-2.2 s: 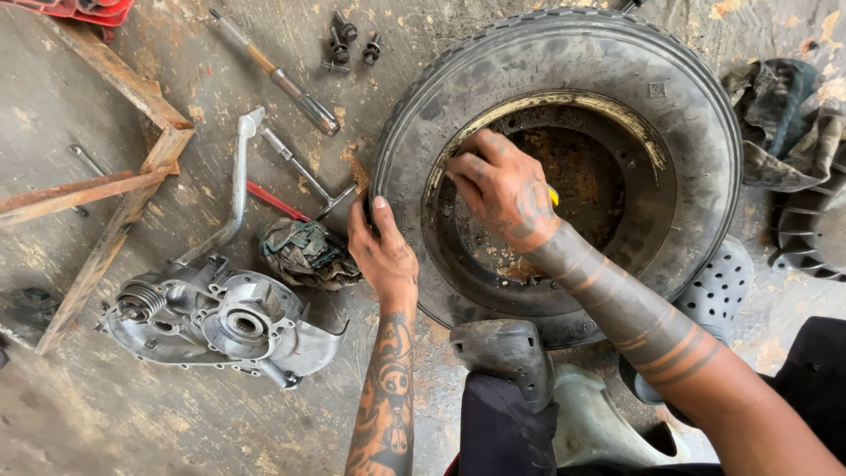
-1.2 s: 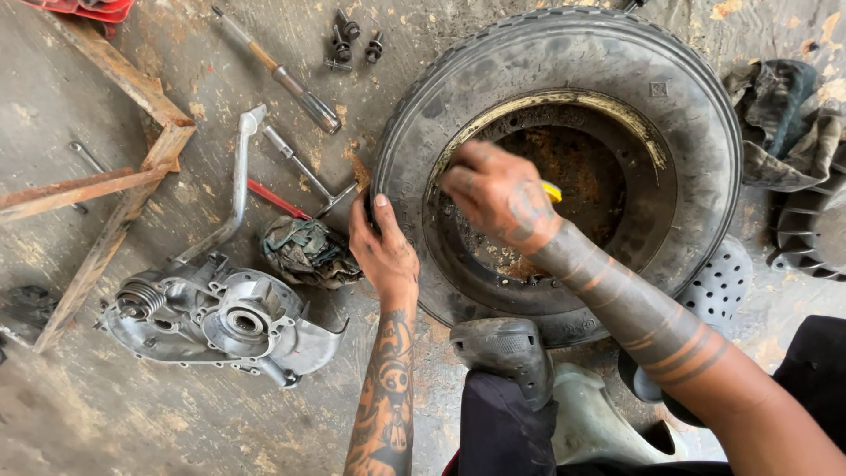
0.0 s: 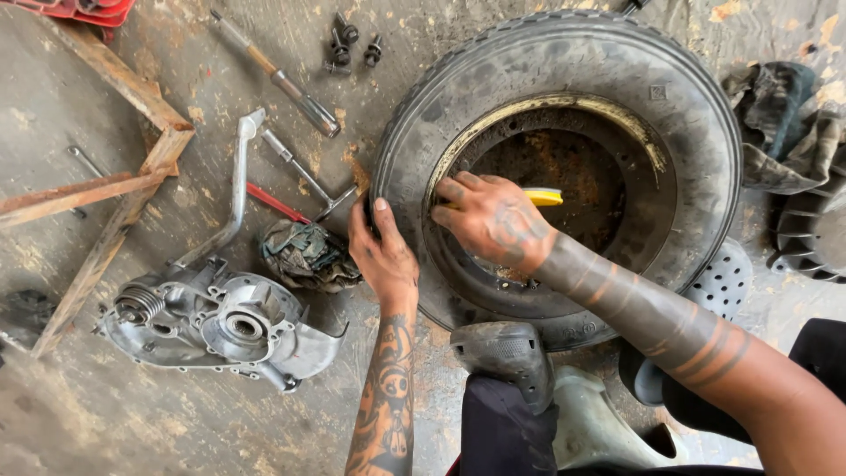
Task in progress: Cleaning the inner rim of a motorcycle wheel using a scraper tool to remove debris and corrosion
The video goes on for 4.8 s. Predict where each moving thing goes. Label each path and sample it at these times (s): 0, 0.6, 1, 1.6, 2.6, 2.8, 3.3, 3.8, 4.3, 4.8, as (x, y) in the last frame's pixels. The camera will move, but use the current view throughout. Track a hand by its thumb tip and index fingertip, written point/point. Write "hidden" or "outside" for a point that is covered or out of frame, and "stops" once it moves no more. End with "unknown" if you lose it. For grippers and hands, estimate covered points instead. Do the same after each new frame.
yellow utility knife scraper: (526, 197) (524, 204) (558, 180) (508, 207) (503, 174) (497, 167) (510, 164) (516, 148) (508, 164) (500, 166)
left hand: (380, 206)/(375, 194) (380, 206)/(377, 196) (382, 209)/(377, 197) (387, 200)/(379, 188) (412, 176)/(400, 170) (414, 177)/(399, 172) (420, 175)/(410, 169) stops
right hand: (445, 212)/(441, 216) (447, 223)/(445, 230) (482, 192)/(481, 186) (479, 196)/(467, 163) (505, 184)/(486, 161) (497, 177)/(481, 151) (510, 180)/(496, 156) (521, 160)/(505, 134) (513, 173)/(496, 150) (507, 177)/(489, 150)

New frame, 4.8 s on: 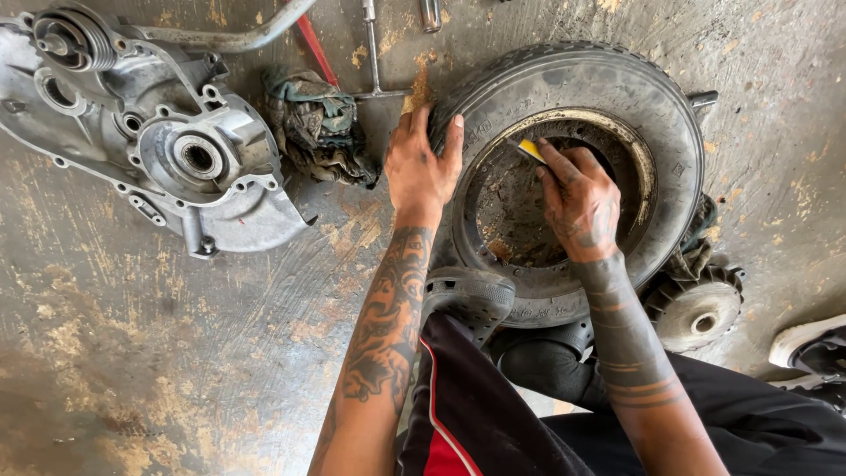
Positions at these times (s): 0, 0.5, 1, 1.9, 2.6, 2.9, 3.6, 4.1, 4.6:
yellow utility knife scraper: (541, 157) (544, 156) (533, 163) (538, 160) (534, 162) (537, 162) (543, 158) (529, 167) (523, 170)
right hand: (540, 169)/(540, 140) (544, 167)/(544, 141) (539, 171)/(535, 147) (542, 168)/(539, 141) (539, 173)/(536, 145) (541, 173)/(538, 146) (542, 171)/(541, 143) (534, 176)/(526, 150) (525, 184)/(519, 159)

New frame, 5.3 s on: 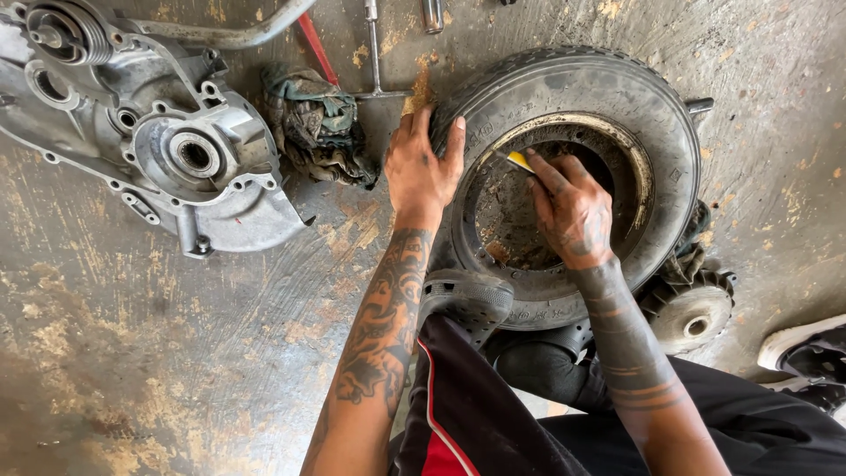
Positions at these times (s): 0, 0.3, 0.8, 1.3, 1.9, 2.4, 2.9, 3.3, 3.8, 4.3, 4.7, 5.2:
yellow utility knife scraper: (530, 167) (526, 168) (520, 173) (519, 172) (543, 157) (530, 161) (536, 156) (525, 166) (514, 177) (505, 190) (525, 159) (528, 164)
right hand: (532, 180)/(527, 154) (529, 183)/(524, 155) (521, 183)/(517, 161) (518, 185)/(514, 161) (537, 170)/(540, 142) (527, 172)/(527, 147) (531, 166)/(531, 143) (524, 177)/(521, 157) (517, 184)/(512, 168) (510, 199)/(500, 181) (524, 176)/(518, 151) (527, 179)/(524, 154)

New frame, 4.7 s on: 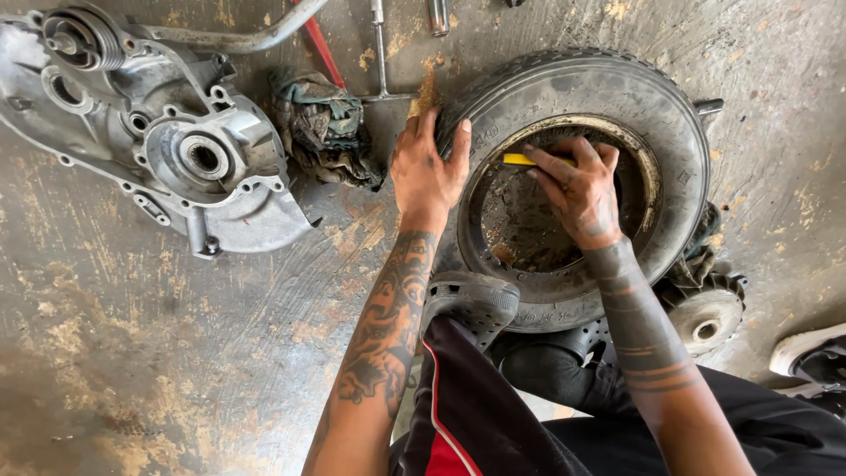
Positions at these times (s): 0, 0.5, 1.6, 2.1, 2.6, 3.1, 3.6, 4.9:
yellow utility knife scraper: (530, 160) (534, 164) (509, 194) (528, 166) (511, 192) (515, 185) (528, 173) (525, 177)
right hand: (530, 177)/(524, 152) (533, 180)/(529, 155) (512, 205)/(502, 188) (528, 181)/(523, 155) (517, 199)/(503, 182) (523, 197)/(511, 179) (534, 188)/(520, 163) (527, 189)/(519, 169)

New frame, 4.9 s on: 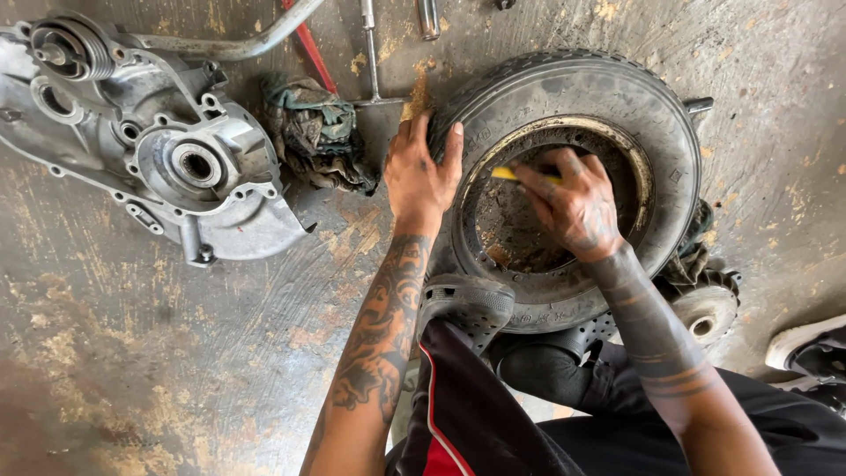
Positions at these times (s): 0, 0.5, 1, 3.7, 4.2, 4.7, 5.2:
scooter wheel with grey tire: (562, 192) (560, 193) (559, 193) (515, 144) (663, 304) (786, 206) (696, 139)
yellow utility knife scraper: (521, 176) (526, 168) (529, 165) hidden hidden hidden outside
left hand: (457, 125)/(430, 114) (457, 126)/(429, 114) (456, 127)/(430, 117) (519, 0)/outside (684, 283)/(727, 65) (659, 247)/outside (675, 339)/outside
right hand: (524, 188)/(515, 168) (527, 178)/(522, 159) (530, 176)/(526, 154) unknown

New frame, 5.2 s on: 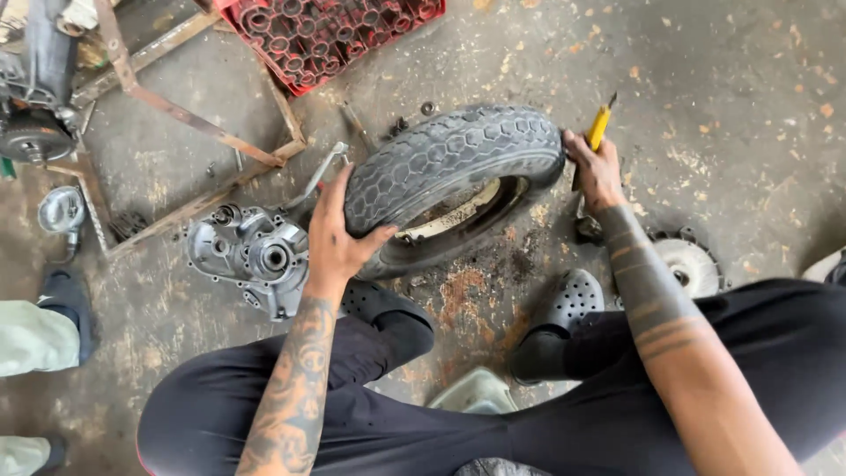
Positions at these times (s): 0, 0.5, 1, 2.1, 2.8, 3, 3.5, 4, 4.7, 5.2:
scooter wheel with grey tire: (449, 192) (440, 208) (460, 174) (462, 194) (475, 217) (463, 188) (463, 216) (430, 191) (459, 147) (476, 152)
yellow utility knife scraper: (598, 131) (568, 140) (673, 100) (612, 125) (633, 125) (660, 80) (633, 121) (545, 228) (528, 194) (533, 213)
left hand: (401, 230)/(351, 161) (387, 242)/(341, 179) (406, 217)/(358, 143) (400, 221)/(352, 163) (406, 230)/(370, 154) (404, 226)/(365, 164) (415, 240)/(381, 174) (417, 211)/(361, 165) (464, 184)/(420, 107) (485, 178)/(440, 103)
right hand: (567, 132)/(569, 148) (559, 137)/(556, 154) (584, 98)/(607, 106) (595, 119)/(593, 132) (618, 116)/(608, 123) (609, 111)/(605, 111) (611, 116)/(603, 129) (547, 236)/(553, 226) (542, 197)/(534, 187) (536, 216)/(528, 212)

